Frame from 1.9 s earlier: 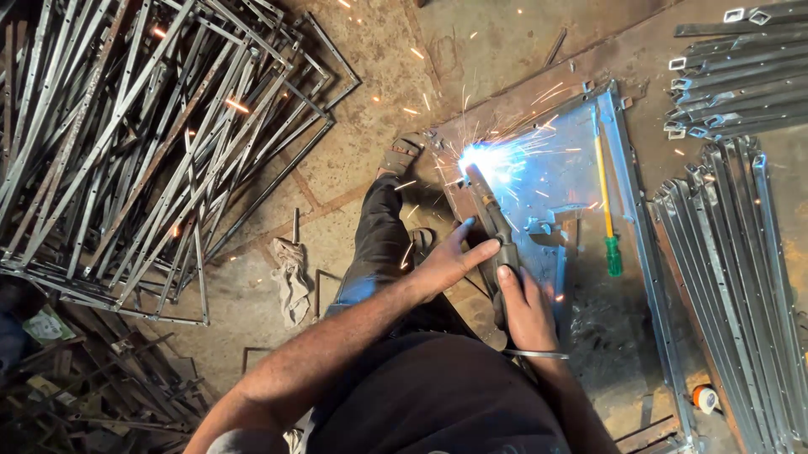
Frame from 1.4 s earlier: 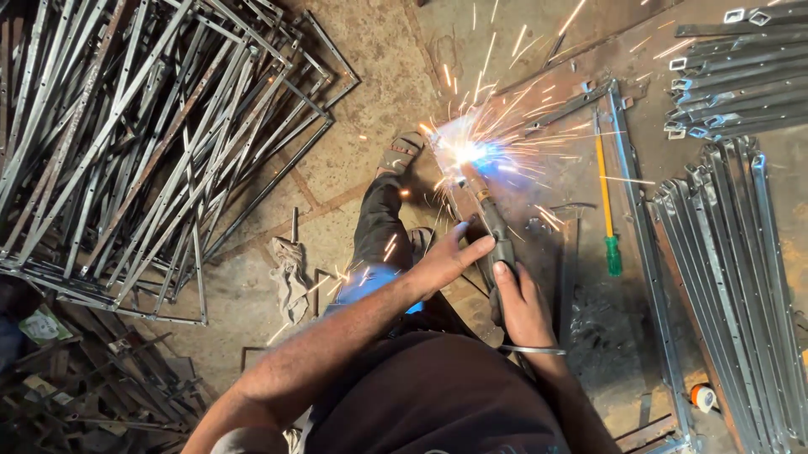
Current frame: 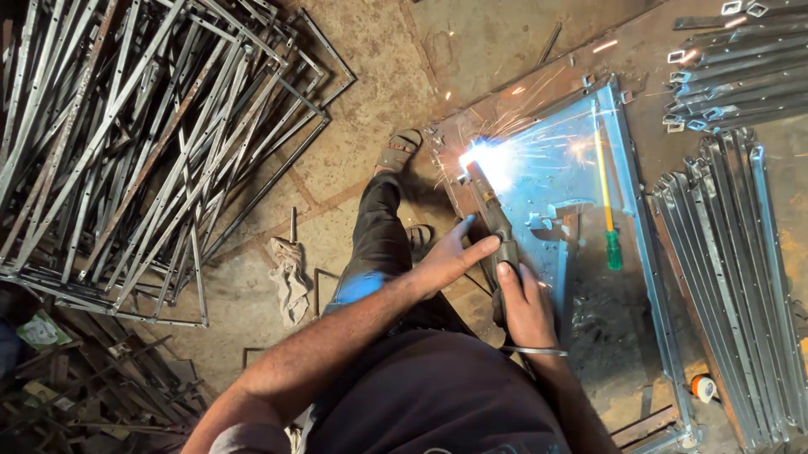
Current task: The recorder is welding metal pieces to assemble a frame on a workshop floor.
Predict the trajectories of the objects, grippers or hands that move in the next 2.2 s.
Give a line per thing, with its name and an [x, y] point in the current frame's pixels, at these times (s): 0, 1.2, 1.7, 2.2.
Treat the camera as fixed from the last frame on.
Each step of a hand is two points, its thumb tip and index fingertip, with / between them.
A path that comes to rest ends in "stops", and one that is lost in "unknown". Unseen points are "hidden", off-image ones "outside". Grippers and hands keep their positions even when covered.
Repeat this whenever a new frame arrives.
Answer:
welding torch with black handle: [501, 236] [584, 281] outside [446, 436]
left hand: [495, 243]/[473, 217] [523, 254]/[500, 229] [507, 279]/[504, 260] [524, 268]/[515, 244]
right hand: [505, 266]/[502, 280] [573, 317]/[555, 317] outside [444, 436]/[426, 425]

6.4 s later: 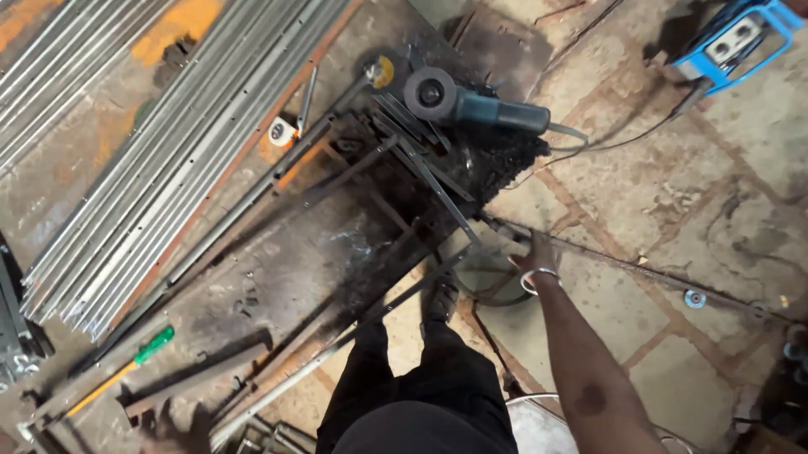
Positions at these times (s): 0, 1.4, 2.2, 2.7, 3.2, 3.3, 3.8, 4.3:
welding torch with black handle: [520, 237] [496, 293] [490, 278] stops
rectangular steel tube frame: [259, 330] [284, 270] [287, 261] stops
left hand: [219, 407]/[183, 399] [482, 288]/[464, 275] [482, 284]/[466, 278] [482, 285]/[462, 279] [485, 289]/[462, 281] stops
right hand: [509, 255]/[530, 227] [493, 322]/[486, 333] [487, 308]/[483, 323] stops

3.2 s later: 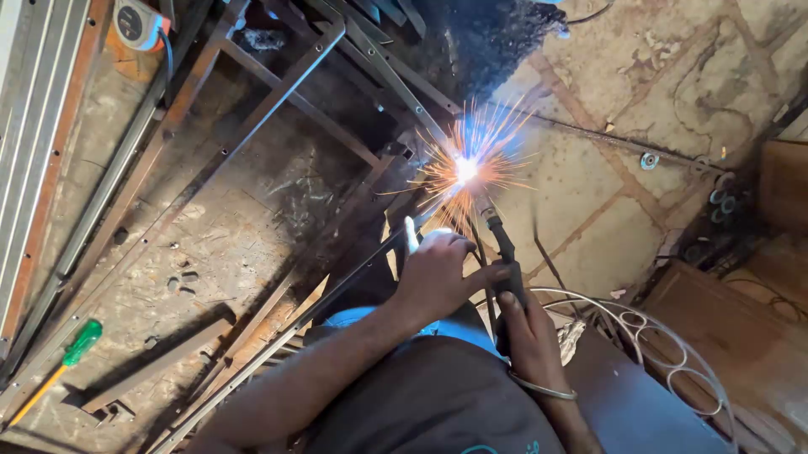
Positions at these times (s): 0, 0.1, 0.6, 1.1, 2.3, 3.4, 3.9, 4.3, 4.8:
welding torch with black handle: [506, 253] [506, 254] [506, 255] [508, 256] [512, 258] [403, 118] stops
rectangular steel tube frame: [235, 290] [236, 290] [235, 292] [236, 291] [238, 294] [177, 281] stops
left hand: [505, 277]/[467, 256] [504, 276]/[467, 255] [505, 277]/[465, 257] [507, 277]/[467, 259] [510, 279]/[464, 260] [379, 121]/[351, 111] [385, 128]/[367, 121] [379, 127]/[367, 122] [374, 127]/[365, 122]
right hand: [506, 293]/[497, 305] [505, 292]/[495, 303] [507, 296]/[500, 306] [506, 295]/[497, 303] [510, 293]/[496, 300] [411, 166]/[416, 187] [404, 164]/[406, 185] stops

